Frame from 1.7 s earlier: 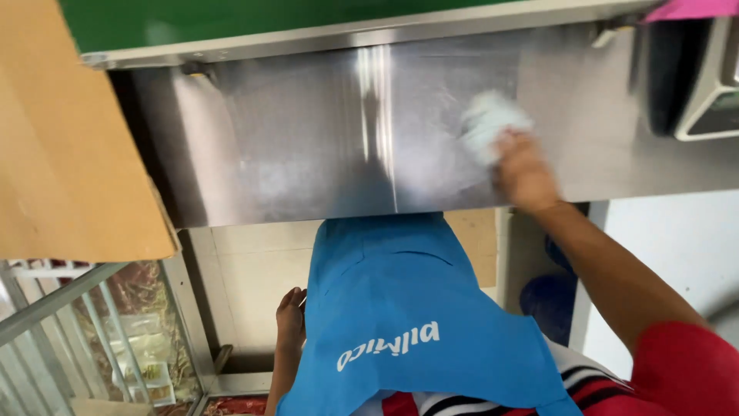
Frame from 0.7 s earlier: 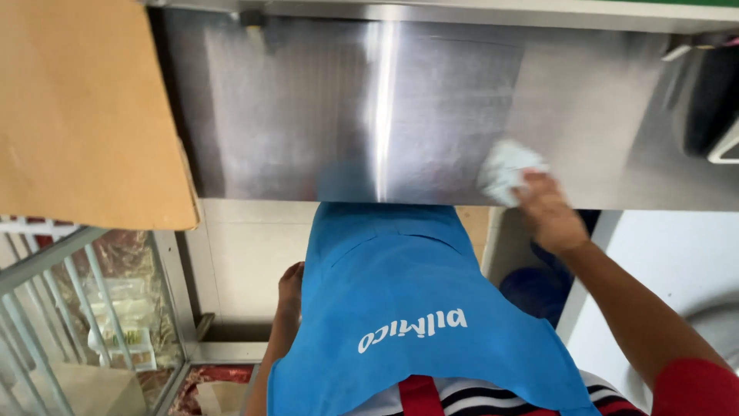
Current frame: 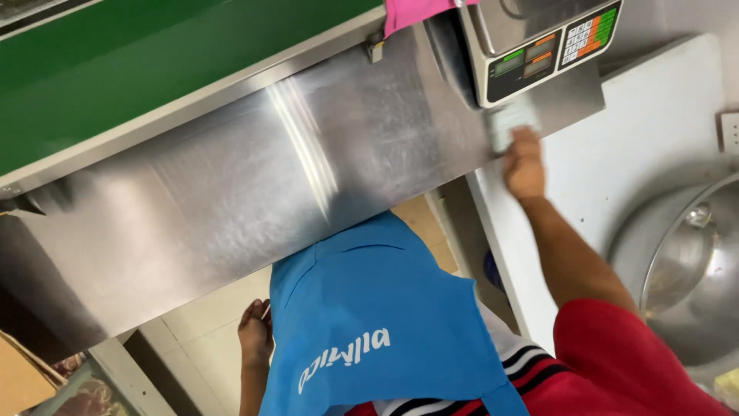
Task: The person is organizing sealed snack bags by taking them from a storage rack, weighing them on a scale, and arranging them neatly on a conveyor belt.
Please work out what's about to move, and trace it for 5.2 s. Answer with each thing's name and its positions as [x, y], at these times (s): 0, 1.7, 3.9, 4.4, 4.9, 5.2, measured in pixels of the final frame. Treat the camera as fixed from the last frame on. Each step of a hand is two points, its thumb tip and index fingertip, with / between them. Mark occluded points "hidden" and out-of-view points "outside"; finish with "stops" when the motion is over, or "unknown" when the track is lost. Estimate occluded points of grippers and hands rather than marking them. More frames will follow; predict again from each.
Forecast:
pale wiping cloth: [513, 122] [598, 89] stops
metal spoon: hidden outside [692, 237] [648, 255] hidden hidden
right hand: [510, 148]/[510, 127] outside [669, 249]/[676, 252] [640, 275]/[643, 280] [612, 131]/[609, 136] [436, 109]/[431, 94]

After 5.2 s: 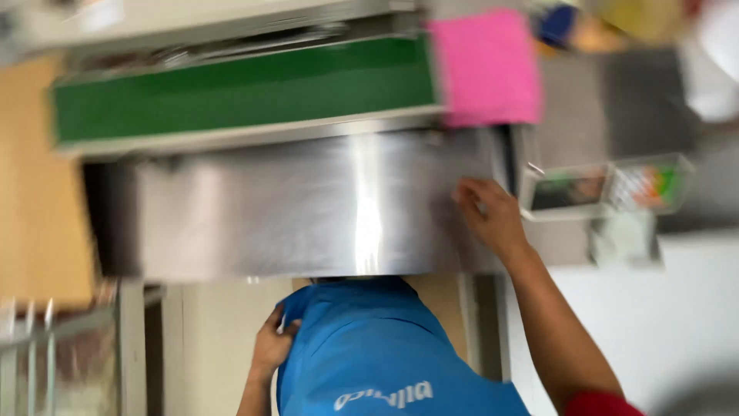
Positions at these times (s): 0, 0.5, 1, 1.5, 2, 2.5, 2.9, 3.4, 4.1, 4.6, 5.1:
chip bag with orange label: hidden hidden hidden hidden outside outside outside outside outside [130, 200] [135, 189]
chip bag with orange label: hidden hidden hidden hidden outside outside outside outside [64, 215] [203, 195] [176, 182]
left hand: [298, 320]/[289, 306] [247, 378]/[267, 372] [159, 374]/[156, 376] outside outside outside outside outside outside [107, 208]/[132, 207] [140, 218]/[150, 216]
right hand: [460, 201]/[460, 188] [231, 371]/[237, 355] [175, 340]/[173, 315] outside outside outside outside outside [23, 213]/[59, 180] [168, 213]/[210, 177] [162, 206]/[173, 171]

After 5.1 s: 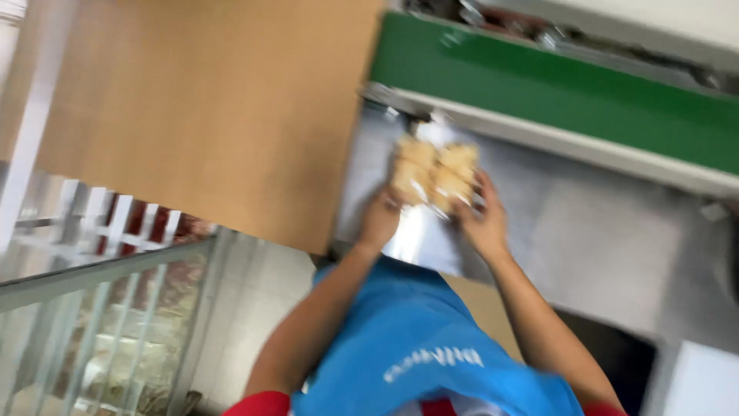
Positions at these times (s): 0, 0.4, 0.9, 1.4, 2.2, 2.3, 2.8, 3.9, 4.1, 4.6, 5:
chip bag with orange label: [455, 177] [439, 185] hidden hidden hidden hidden [440, 175] stops
chip bag with orange label: outside outside outside outside outside outside [24, 231] [489, 179] [491, 178] [479, 170] [479, 170]
chip bag with orange label: outside outside outside outside outside outside [265, 177] [531, 201] [528, 187] hidden hidden
left hand: [400, 199]/[404, 199] [285, 202]/[290, 183] outside outside unknown
right hand: [453, 200]/[479, 171] [424, 167]/[440, 139] [117, 185]/[87, 148] outside outside outside [312, 195]/[326, 98] [533, 198]/[553, 188] [531, 183]/[544, 179] [494, 140]/[502, 129] [190, 137]/[168, 83]

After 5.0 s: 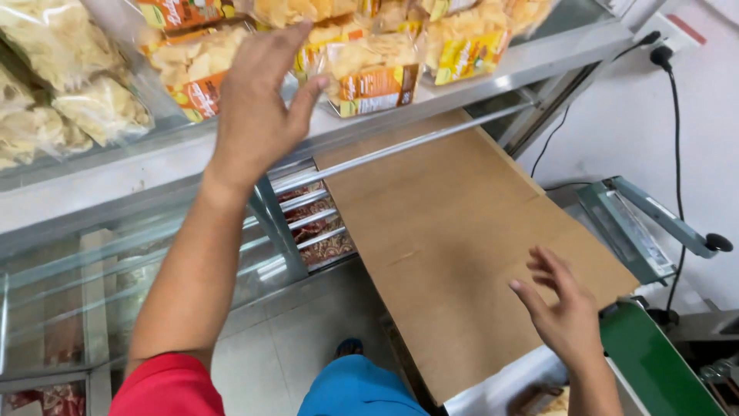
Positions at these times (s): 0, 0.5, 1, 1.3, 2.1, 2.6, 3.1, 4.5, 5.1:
chip bag with orange label: [372, 75] [372, 75] [364, 89] [407, 97] outside outside outside stops
chip bag with yellow label: [303, 10] outside outside outside [499, 257] outside outside hidden hidden
left hand: [330, 76]/[310, 25] [296, 45]/outside [283, 22]/outside [289, 6]/outside [455, 271]/[462, 216] outside outside unknown
right hand: [516, 284]/[536, 249] [391, 114]/[441, 67] [364, 117]/[412, 79] [409, 118]/[450, 95] outside outside outside [469, 222]/[478, 190] [274, 115]/[254, 47]

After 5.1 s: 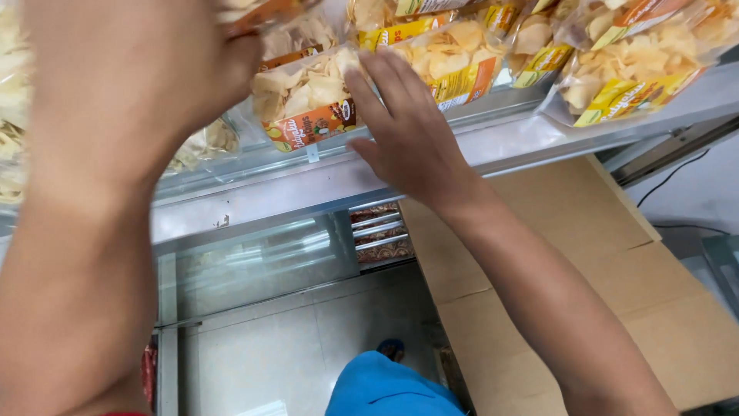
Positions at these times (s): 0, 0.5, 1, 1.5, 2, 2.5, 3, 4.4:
chip bag with orange label: hidden [122, 97] [497, 310] outside outside outside hidden hidden
chip bag with orange label: [306, 102] [301, 143] outside outside outside outside hidden hidden
chip bag with orange label: [296, 42] [296, 42] [296, 42] [296, 42] [296, 42] [296, 42] [296, 42] [323, 53]
right hand: [356, 146]/[348, 77] [381, 139]/[334, 95] outside outside outside outside [578, 354]/[595, 326] [446, 7]/outside

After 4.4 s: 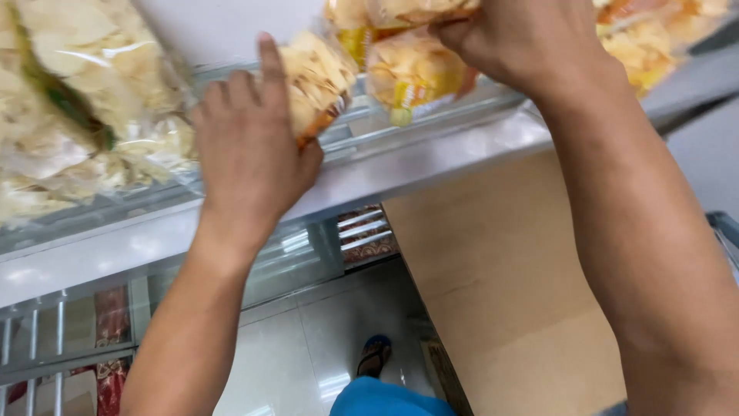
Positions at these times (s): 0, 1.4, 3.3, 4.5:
chip bag with orange label: [312, 83] outside hidden hidden
clear bag of pale chips: [421, 10] outside hidden hidden
chip bag with yellow label: [350, 29] hidden [396, 29] [585, 353]
chip bag with yellow label: [418, 72] hidden [403, 92] outside
left hand: [312, 141]/[264, 37] outside [398, 36]/[360, 30] [561, 397]/[580, 322]
right hand: [442, 25]/[487, 11] outside [450, 106]/[421, 60] outside

